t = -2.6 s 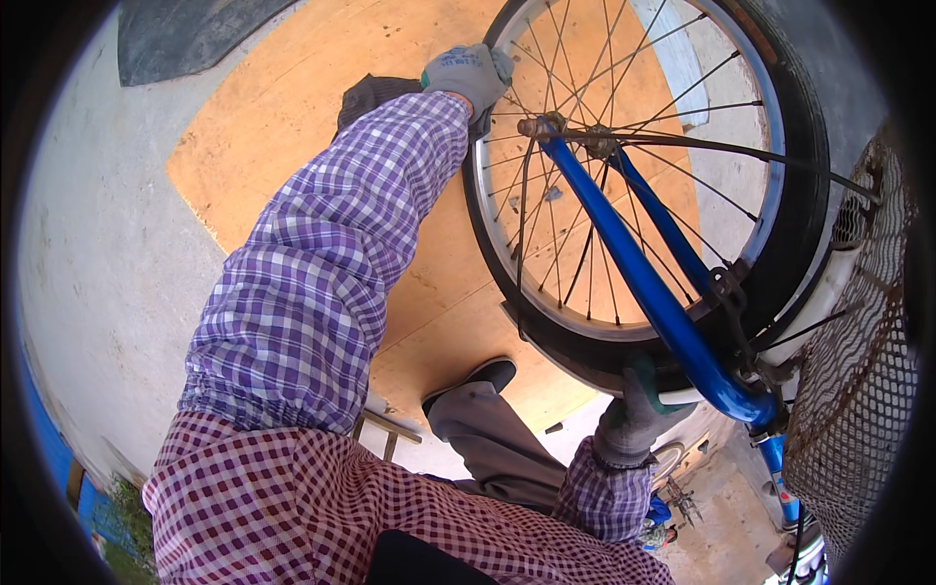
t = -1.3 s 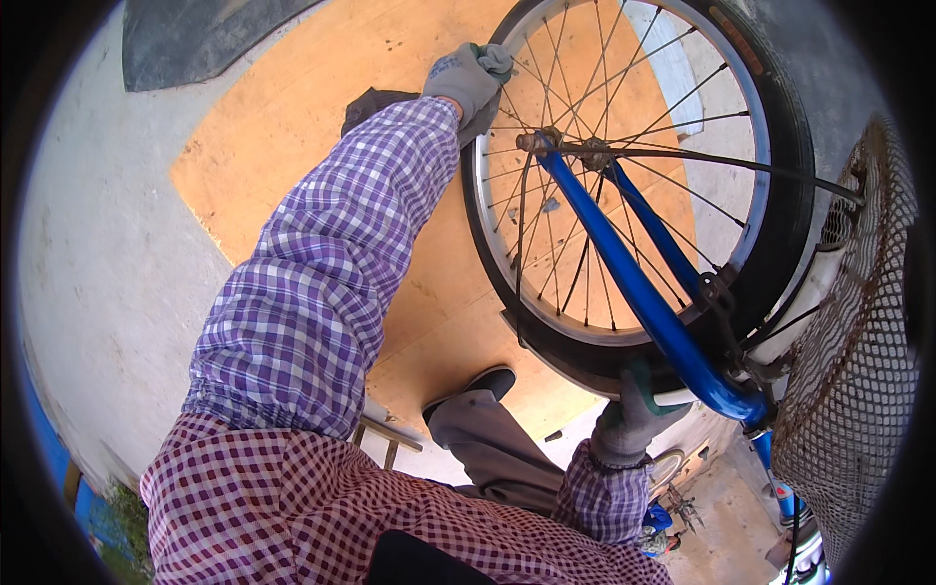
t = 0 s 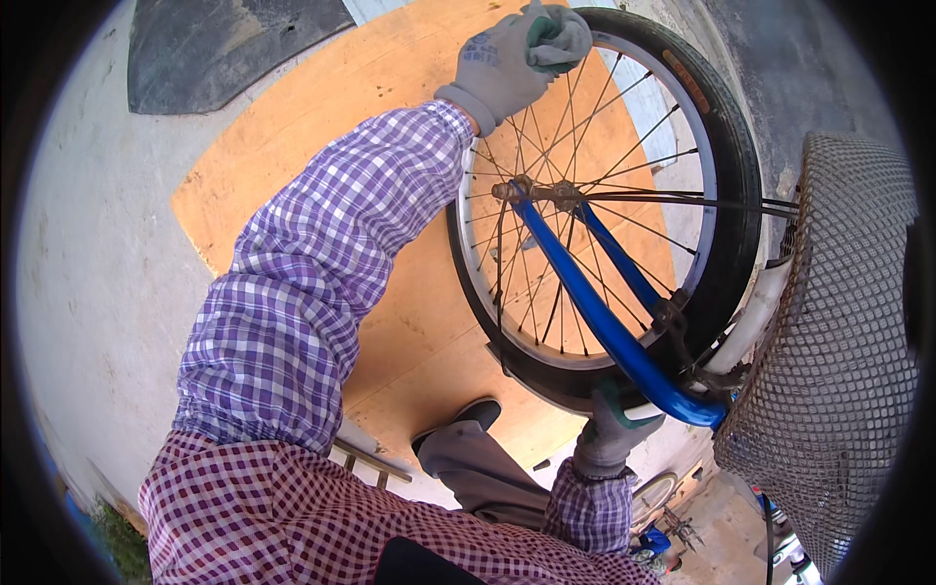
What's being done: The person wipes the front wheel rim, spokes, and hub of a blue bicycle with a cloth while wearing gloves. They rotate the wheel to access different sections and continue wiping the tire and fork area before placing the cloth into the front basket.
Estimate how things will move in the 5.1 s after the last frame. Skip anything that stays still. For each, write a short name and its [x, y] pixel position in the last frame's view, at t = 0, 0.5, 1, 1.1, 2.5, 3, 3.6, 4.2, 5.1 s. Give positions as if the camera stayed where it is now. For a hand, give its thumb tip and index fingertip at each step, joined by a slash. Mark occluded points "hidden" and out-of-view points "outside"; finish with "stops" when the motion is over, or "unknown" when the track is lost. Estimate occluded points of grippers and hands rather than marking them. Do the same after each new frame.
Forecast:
light grey cloth: [563, 39] [502, 90] [653, 108] [601, 94] [430, 315] [393, 291] [407, 259] [376, 282] [513, 66]
bicycle front wheel: [592, 205] [563, 214] [572, 196] [579, 186] [519, 212] [511, 246] [512, 218] [501, 227] [544, 173]
left hand: [557, 61]/[553, 35] [523, 43]/[513, 41] [633, 93]/[641, 82] [609, 81]/[609, 65] [427, 290]/[432, 282] [392, 273]/[407, 264] [392, 249]/[407, 241] [370, 262]/[386, 244] [523, 43]/[529, 20]
right hand: [600, 380]/[636, 367] [583, 392]/[617, 377] [596, 338]/[636, 313] [598, 331]/[637, 313] [560, 362]/[616, 348] [536, 410]/[603, 382] [540, 403]/[613, 379] [532, 415]/[600, 387] [552, 323]/[605, 306]

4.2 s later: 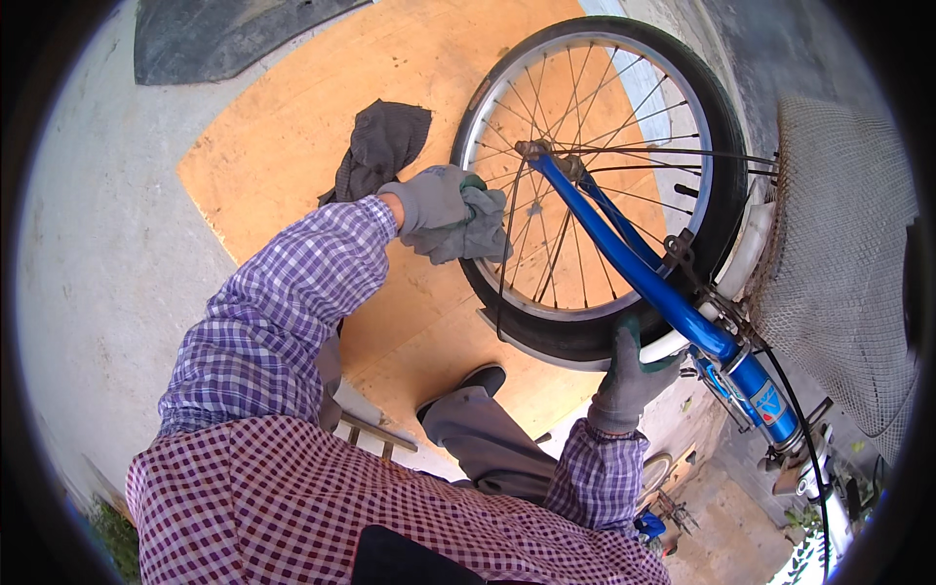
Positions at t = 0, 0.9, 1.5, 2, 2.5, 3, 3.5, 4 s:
light grey cloth: [474, 228] [580, 51] [626, 28] [552, 51] [579, 54] [549, 33] [590, 47] [520, 46]
bicycle front wheel: [592, 181] [609, 142] [627, 139] [615, 134] [665, 147] [610, 122] [674, 170] [570, 123]
left hand: [470, 209]/[481, 195] [589, 32]/[593, 12] [627, 31]/[627, 6] [541, 30]/[539, 12] [567, 39]/[567, 25] [547, 30]/[532, 11] [600, 44]/[586, 28] [523, 38]/[506, 20]
right hand: [622, 330]/[668, 311] [623, 265]/[661, 254] [642, 278]/[692, 264] [641, 263]/[684, 247] [672, 298]/[716, 286] [627, 255]/[671, 243] [678, 315]/[713, 303] [598, 239]/[640, 220]

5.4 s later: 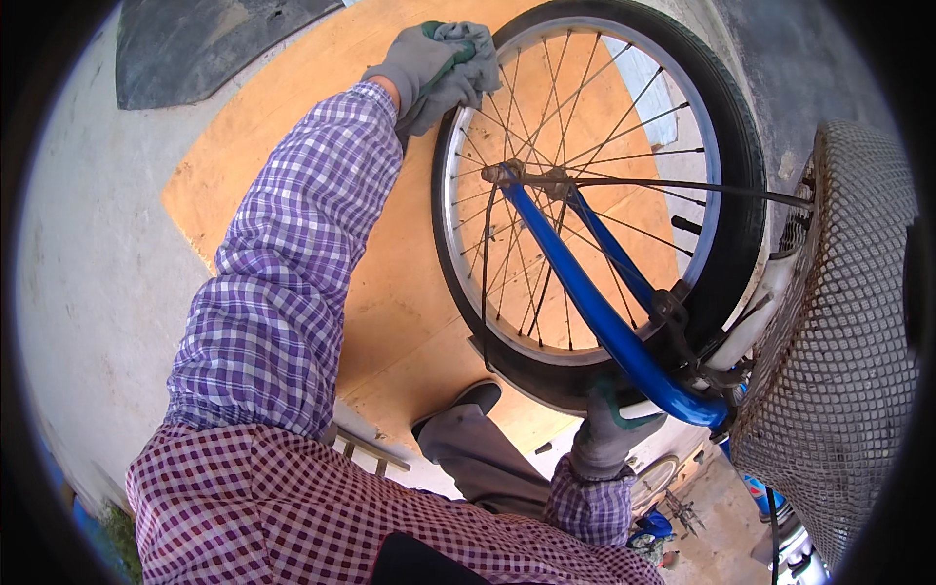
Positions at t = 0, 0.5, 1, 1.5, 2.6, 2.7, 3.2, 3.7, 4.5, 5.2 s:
light grey cloth: [462, 73] [610, 167] [481, 57] [436, 63] outside [554, 8] [440, 76] [466, 151] [341, 81] [339, 160]
bicycle front wheel: [585, 196] [704, 293] [574, 197] [568, 130] [652, 64] [653, 93] [575, 138] [569, 177] [383, 159] [400, 184]
left hand: [466, 47]/[456, 41] [595, 178]/[607, 160] [478, 72]/[475, 51] [424, 54]/[435, 27] [520, 1]/outside [521, 0]/outside [404, 86]/[440, 75] [448, 142]/[463, 122] [338, 87]/[342, 72] [336, 171]/[357, 153]
right hand: [585, 380]/[649, 357] [629, 501]/[703, 473] [569, 416]/[640, 388] [591, 352]/[655, 330] [703, 344]/[773, 298] [692, 327]/[756, 288] [595, 348]/[665, 313] [581, 353]/[643, 329] [387, 388]/[492, 362] [414, 400]/[509, 373]

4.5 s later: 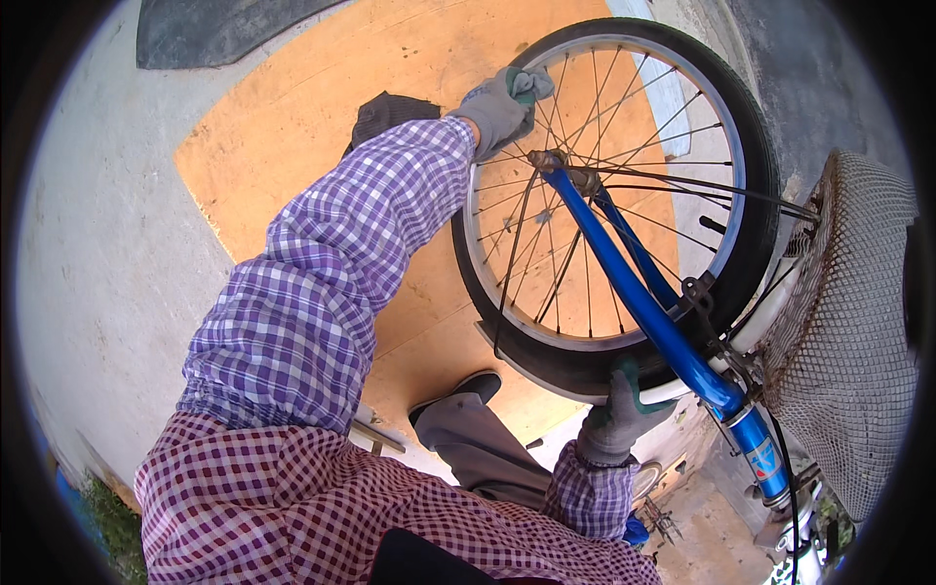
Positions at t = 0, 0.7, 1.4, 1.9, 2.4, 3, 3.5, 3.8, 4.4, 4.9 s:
light grey cloth: [526, 94] [516, 167] [541, 167] [513, 146] [464, 247] [546, 212] [502, 192] [470, 218] [480, 194] [547, 230]
bicycle front wheel: [608, 196] [608, 216] [619, 221] [634, 208] [518, 299] [636, 244] [565, 205] [567, 223] [562, 191] [619, 260]
left hand: [529, 101]/[524, 83] [513, 177]/[532, 165] [541, 194]/[545, 161] [519, 175]/[516, 155] [463, 263]/[482, 238] [542, 231]/[550, 203] [485, 210]/[500, 194] [467, 232]/[484, 213] [462, 218]/[479, 195] [545, 242]/[551, 231]
right hand: [611, 369]/[667, 350] [612, 378]/[665, 358] [625, 383]/[666, 362] [648, 371]/[667, 353] [530, 428]/[555, 413] [643, 390]/[657, 374] [597, 353]/[604, 338] [594, 359]/[618, 340] [596, 327]/[618, 308] [629, 376]/[647, 362]

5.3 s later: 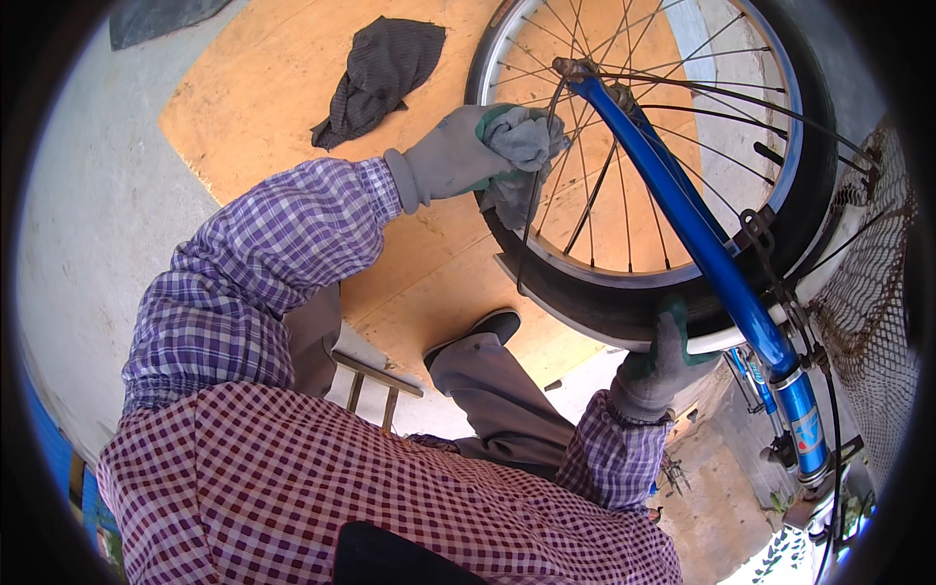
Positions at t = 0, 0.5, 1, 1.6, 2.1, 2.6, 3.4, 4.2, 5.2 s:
light grey cloth: [521, 155] [543, 155] [567, 144] [529, 182] [645, 183] [655, 215] hidden outside [764, 69]
bicycle front wheel: [641, 129] [631, 128] [657, 130] [645, 125] [686, 144] [687, 133] [818, 183] [696, 81] [746, 153]
left hand: [519, 170]/[532, 135] [521, 195]/[533, 169] [549, 147]/[563, 129] [518, 189]/[525, 183] [631, 191]/[659, 162] [634, 246]/[664, 228] unknown
right hand: [666, 314]/[699, 294] [663, 300]/[689, 281] [684, 265]/[703, 253] [674, 279]/[701, 263] [697, 287]/[736, 271] [697, 270]/[735, 258] [789, 398]/[815, 377] [723, 269]/[758, 258] [742, 312]/[780, 295]

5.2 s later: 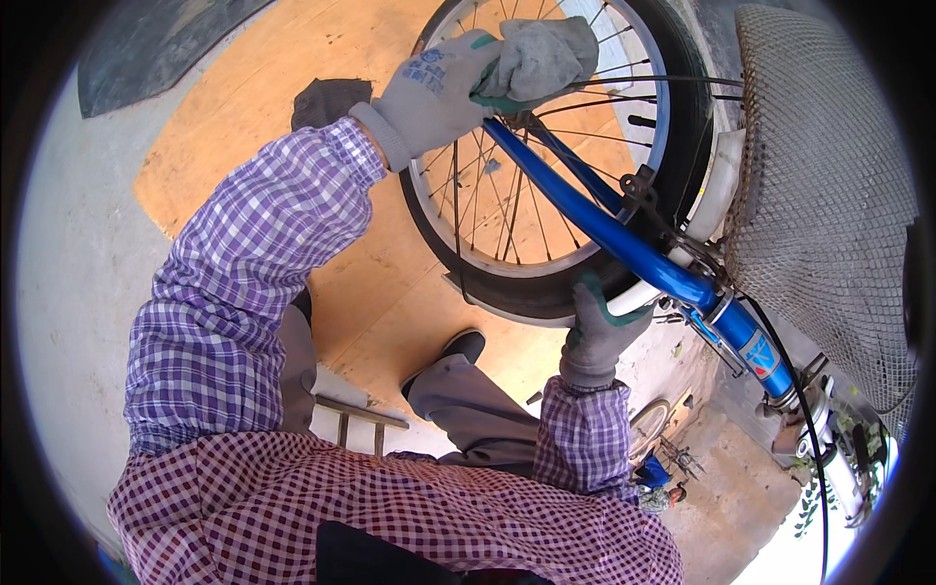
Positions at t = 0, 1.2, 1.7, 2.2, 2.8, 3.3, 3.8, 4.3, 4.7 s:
light grey cloth: [541, 61] [611, 39] [593, 79] [597, 79] [569, 63] [600, 80] [619, 97] [624, 93] [648, 109]
bicycle front wheel: [550, 140] [562, 54] [550, 102] [554, 84] [556, 82] [559, 81] [567, 78] [578, 80] [609, 89]
left hand: [494, 91]/[494, 48] [613, 54]/[614, 48] [570, 85]/[579, 77] [580, 88]/[585, 80] [552, 67]/[558, 63] [594, 96]/[593, 84] [616, 120]/[618, 107] [623, 111]/[616, 101] [651, 117]/[649, 97]
right hand: [578, 278]/[626, 253] [583, 108]/[603, 103] [565, 135]/[586, 132] [571, 130]/[592, 125] [574, 124]/[592, 121] [578, 124]/[597, 123] [587, 127]/[602, 121] [591, 125]/[610, 128] [615, 131]/[627, 141]

